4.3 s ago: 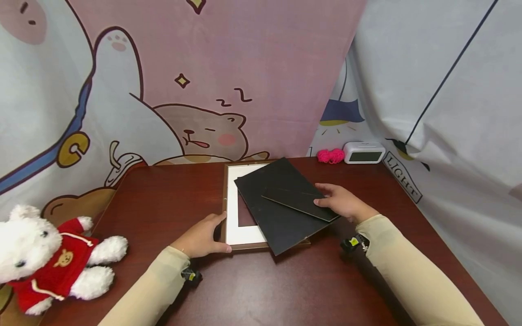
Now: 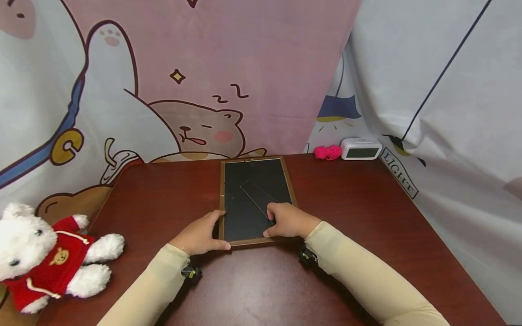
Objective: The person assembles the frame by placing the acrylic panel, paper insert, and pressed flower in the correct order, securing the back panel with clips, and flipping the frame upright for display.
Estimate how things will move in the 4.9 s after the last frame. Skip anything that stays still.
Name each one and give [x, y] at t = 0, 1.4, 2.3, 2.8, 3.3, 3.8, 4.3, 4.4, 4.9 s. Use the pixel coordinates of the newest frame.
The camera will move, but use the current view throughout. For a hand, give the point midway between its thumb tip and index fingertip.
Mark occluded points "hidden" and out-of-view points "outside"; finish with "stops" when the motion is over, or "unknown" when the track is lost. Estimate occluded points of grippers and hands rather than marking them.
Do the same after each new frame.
right hand: [274, 229] [276, 229] [299, 216] [299, 215] [300, 213] [301, 211] [298, 211] stops

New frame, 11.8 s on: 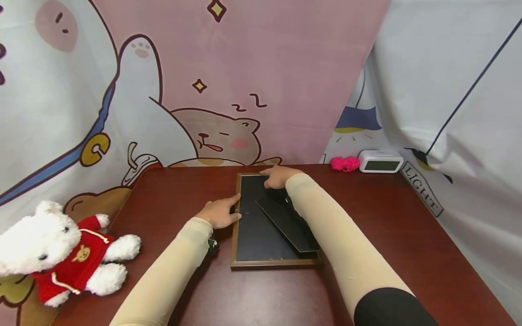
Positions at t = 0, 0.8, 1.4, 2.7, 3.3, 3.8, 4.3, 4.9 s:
wooden picture frame with white mat and pressed flowers: [273, 218] [273, 218] [273, 218] [273, 218] [274, 219] [268, 200] [258, 186] [253, 175]
black back panel with stand: [273, 216] [273, 216] [273, 216] [273, 216] [274, 218] [268, 199] [259, 186] [255, 177]
right hand: [269, 179] [269, 179] [268, 179] [299, 200] [301, 215] [300, 201] [291, 197] [284, 200]

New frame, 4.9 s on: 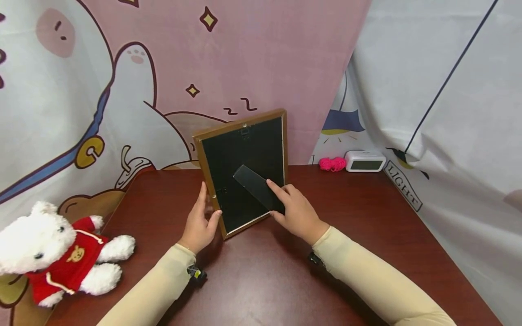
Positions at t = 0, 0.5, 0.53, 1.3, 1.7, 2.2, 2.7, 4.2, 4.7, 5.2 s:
wooden picture frame with white mat and pressed flowers: [245, 174] [244, 171] [244, 171] [246, 167] [252, 164] [256, 169] [256, 174] [267, 190] [264, 186] [262, 185]
black back panel with stand: [246, 176] [247, 174] [247, 174] [249, 172] [259, 186] [271, 192] [280, 196] hidden hidden hidden
left hand: [218, 198] [218, 200] [218, 200] [222, 203] [230, 205] [240, 207] [246, 213] [233, 190] [228, 192] [228, 196]
right hand: [275, 197] [276, 198] [276, 198] [280, 198] [284, 200] [288, 201] [291, 196] [313, 182] [312, 172] [308, 165]

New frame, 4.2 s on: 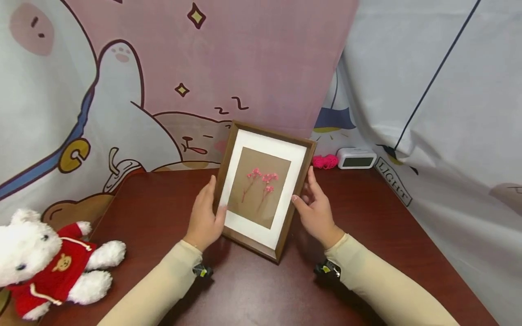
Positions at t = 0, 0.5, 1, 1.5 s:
right hand: [306, 181] [305, 171] [301, 164] [302, 162]

